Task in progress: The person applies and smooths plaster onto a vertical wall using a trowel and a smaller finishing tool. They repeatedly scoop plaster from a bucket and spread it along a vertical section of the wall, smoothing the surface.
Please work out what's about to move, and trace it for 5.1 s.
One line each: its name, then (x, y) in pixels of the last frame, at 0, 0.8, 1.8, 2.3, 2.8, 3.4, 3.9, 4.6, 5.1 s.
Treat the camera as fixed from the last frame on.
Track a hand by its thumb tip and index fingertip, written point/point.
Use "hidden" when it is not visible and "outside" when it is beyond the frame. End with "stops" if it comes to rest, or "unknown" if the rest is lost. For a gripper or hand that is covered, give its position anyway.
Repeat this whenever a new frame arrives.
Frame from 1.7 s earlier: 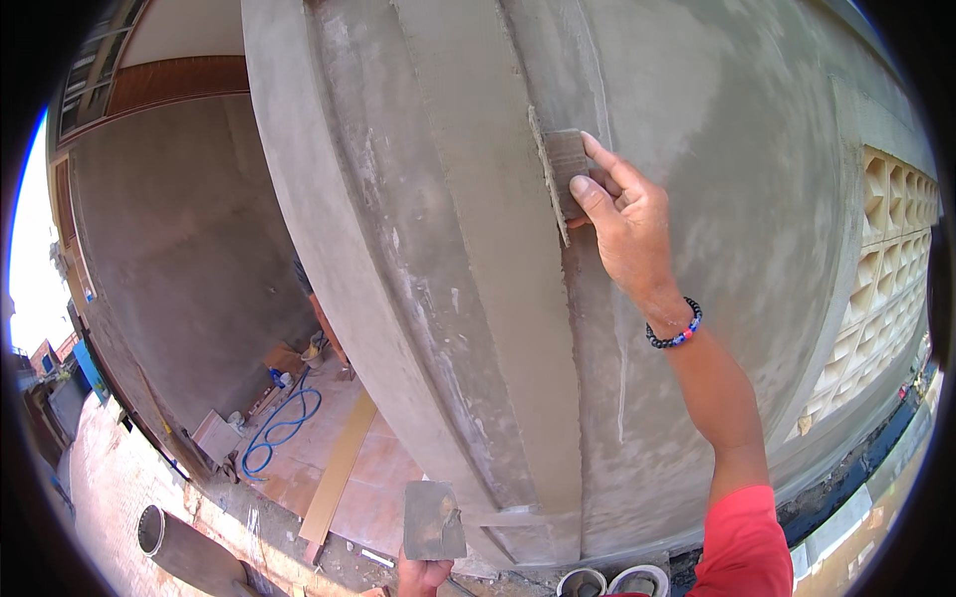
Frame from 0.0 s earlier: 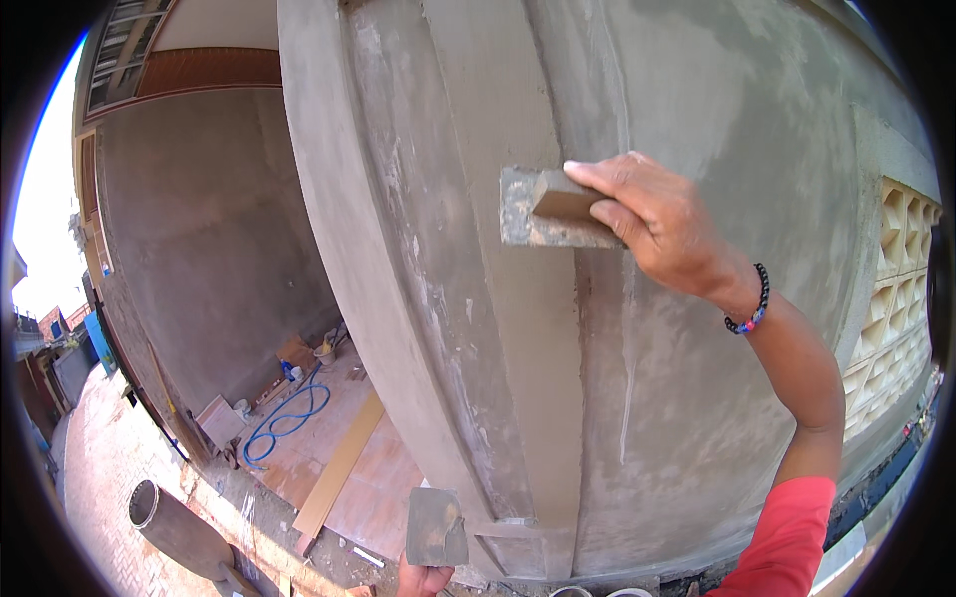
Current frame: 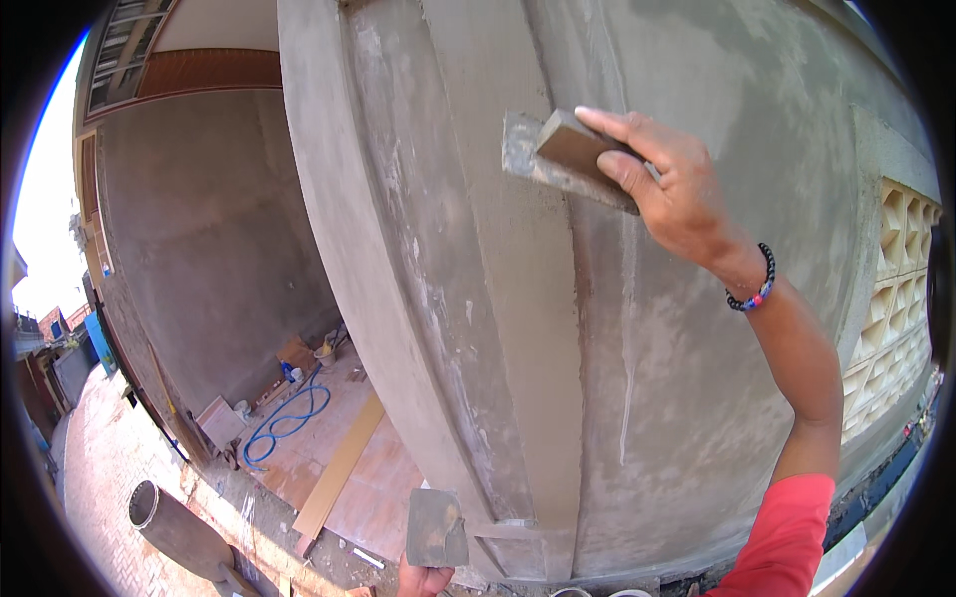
rectangular plastering trowel with wooden block handle: (572, 160) (567, 76) (549, 271) (534, 251) outside (528, 222) (606, 35) (588, 311) (577, 437)
square metal plaster scraper: (436, 528) (445, 527) (449, 534) (448, 533) (441, 530) (434, 527) (426, 522) (445, 519) (469, 515)
right hand: (615, 158)/(591, 114) (583, 65)/(582, 39) (586, 285)/(558, 254) (591, 253)/(548, 232) outside (582, 228)/(539, 200) (610, 13)/outside (604, 335)/(614, 290) (599, 434)/(583, 402)

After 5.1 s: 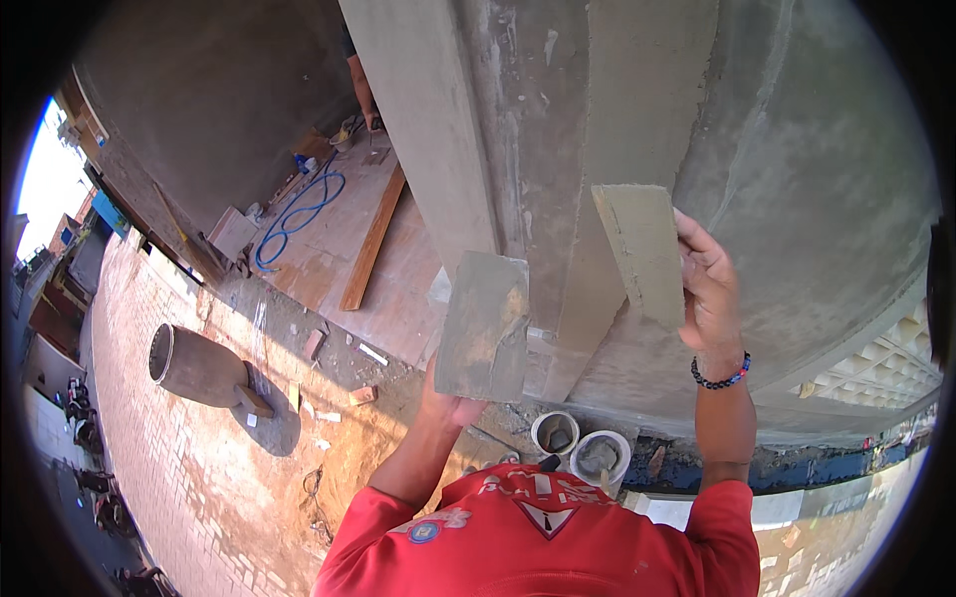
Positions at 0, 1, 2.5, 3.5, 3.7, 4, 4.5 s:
rectangular plastering trowel with wooden block handle: (639, 251) (530, 393) outside (697, 82) (671, 214) (711, 155) (626, 172)
square metal plaster scraper: (484, 327) (474, 366) (444, 362) (458, 363) (477, 357) (481, 360) (453, 362)
left hand: (455, 337)/(481, 320) (462, 368)/(477, 358) (427, 358)/(442, 349) (444, 362)/(458, 353) (459, 358)/(474, 350) (464, 361)/(479, 351) (437, 360)/(451, 351)
right hand: (672, 256)/(652, 210) (546, 379)/(525, 365) (736, 30)/outside (724, 107)/(727, 66) (691, 225)/(701, 186) (720, 196)/(748, 154) (668, 196)/(677, 151)

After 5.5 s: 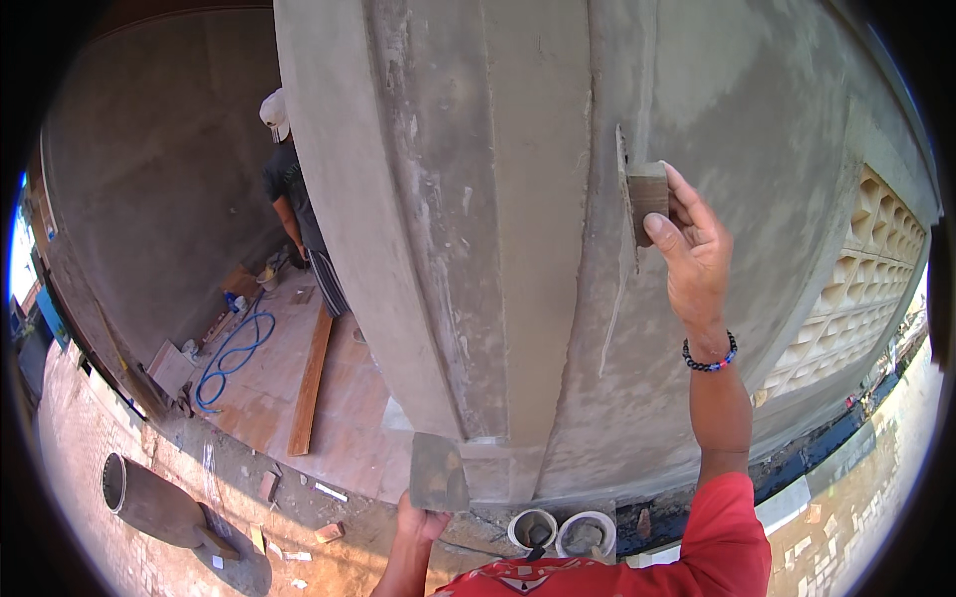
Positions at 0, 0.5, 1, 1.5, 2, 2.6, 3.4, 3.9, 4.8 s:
rectangular plastering trowel with wooden block handle: (638, 199) (568, 241) (602, 33) (579, 291) (617, 76) (585, 302) (573, 280) (593, 267) (551, 325)
square metal plaster scraper: (438, 473) (431, 476) (429, 471) (419, 471) (412, 473) (427, 470) (412, 483) (423, 479) (424, 477)
left hand: (424, 476)/(435, 466) (415, 479)/(426, 468) (412, 475)/(425, 464) (403, 472)/(417, 462) (396, 475)/(409, 464) (413, 473)/(425, 464) (397, 482)/(408, 474) (408, 481)/(421, 473) (410, 480)/(423, 470)
right hand: (652, 215)/(659, 171) (609, 241)/(573, 218) (626, 16)/outside (617, 291)/(606, 250) (642, 68)/(631, 43) (602, 316)/(608, 278) (589, 300)/(605, 259) (602, 281)/(613, 246) (585, 334)/(568, 310)

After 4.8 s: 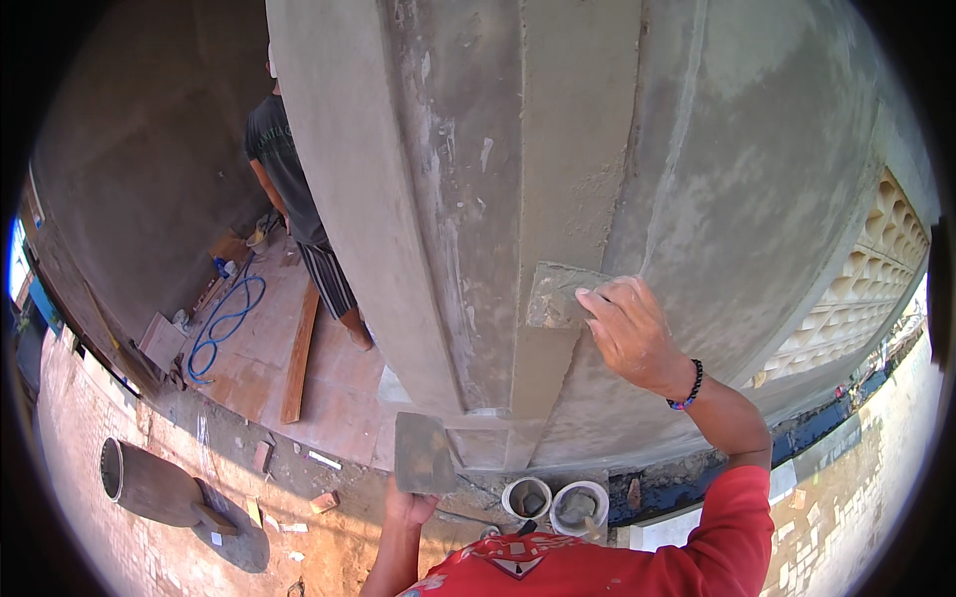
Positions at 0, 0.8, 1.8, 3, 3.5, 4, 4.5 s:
rectangular plastering trowel with wooden block handle: (569, 298) (626, 288) (609, 325) (569, 287) (644, 116) (592, 174) (629, 299)
right hand: (605, 309)/(590, 283) (638, 305)/(643, 264) (612, 336)/(620, 303) (601, 300)/(581, 278) (677, 142)/(678, 95) (636, 193)/(615, 160) (642, 308)/(630, 278)

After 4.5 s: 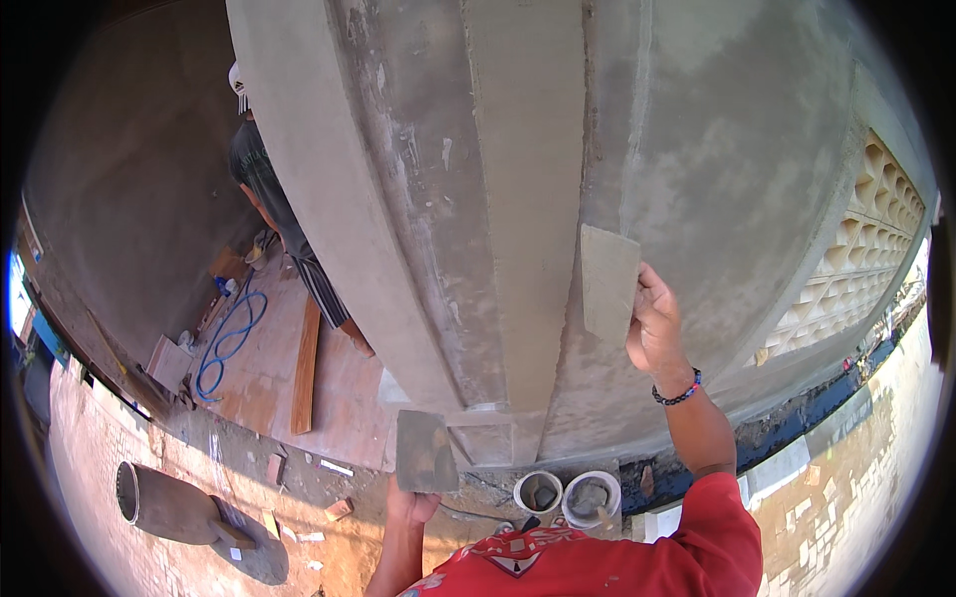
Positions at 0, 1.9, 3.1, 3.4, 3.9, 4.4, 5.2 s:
rectangular plastering trowel with wooden block handle: (609, 284) outside (535, 77) outside (560, 318) (550, 259) (606, 317)
right hand: (623, 292)/(611, 263) outside (586, 55)/(568, 15) unknown

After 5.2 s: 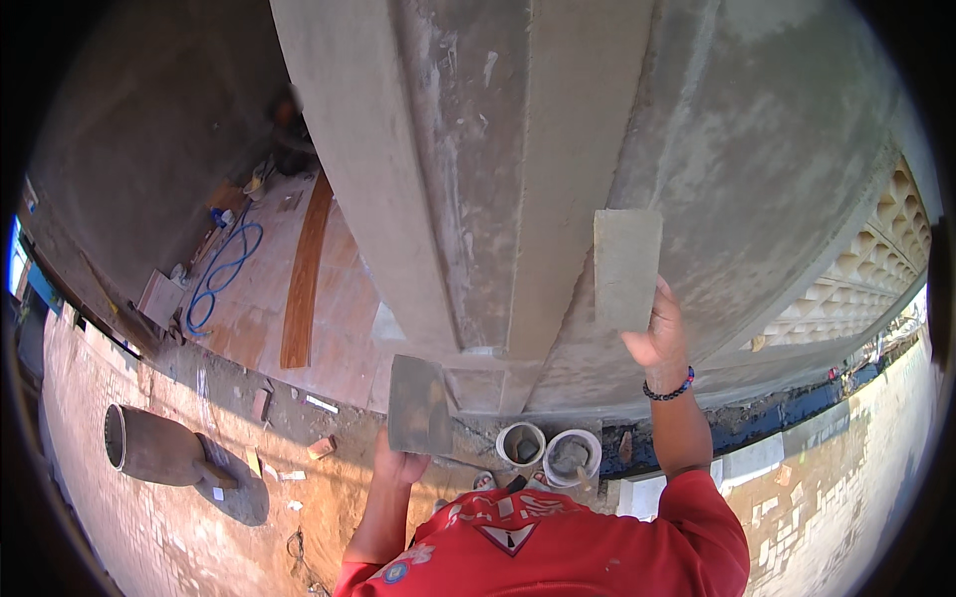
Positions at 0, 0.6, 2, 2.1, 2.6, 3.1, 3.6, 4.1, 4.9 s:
rectangular plastering trowel with wooden block handle: (627, 270) (569, 236) (656, 242) (686, 187) (601, 240) (710, 126) outside outside hidden
square metal plaster scraper: (420, 404) (430, 400) (424, 402) (426, 400) (422, 402) (441, 388) (423, 392) (428, 376) (417, 375)
left hand: (402, 411)/(417, 399) (412, 404)/(428, 392) (406, 408)/(421, 397) (405, 406)/(422, 394) (405, 404)/(421, 392) (423, 391)/(437, 381) (410, 395)/(421, 386) (430, 395)/(430, 381) (418, 393)/(419, 379)
right hand: (646, 280)/(627, 254) (595, 267)/(575, 248) (670, 264)/(668, 210) (696, 205)/(693, 161) (608, 255)/(618, 217) (727, 136)/(725, 99) unknown

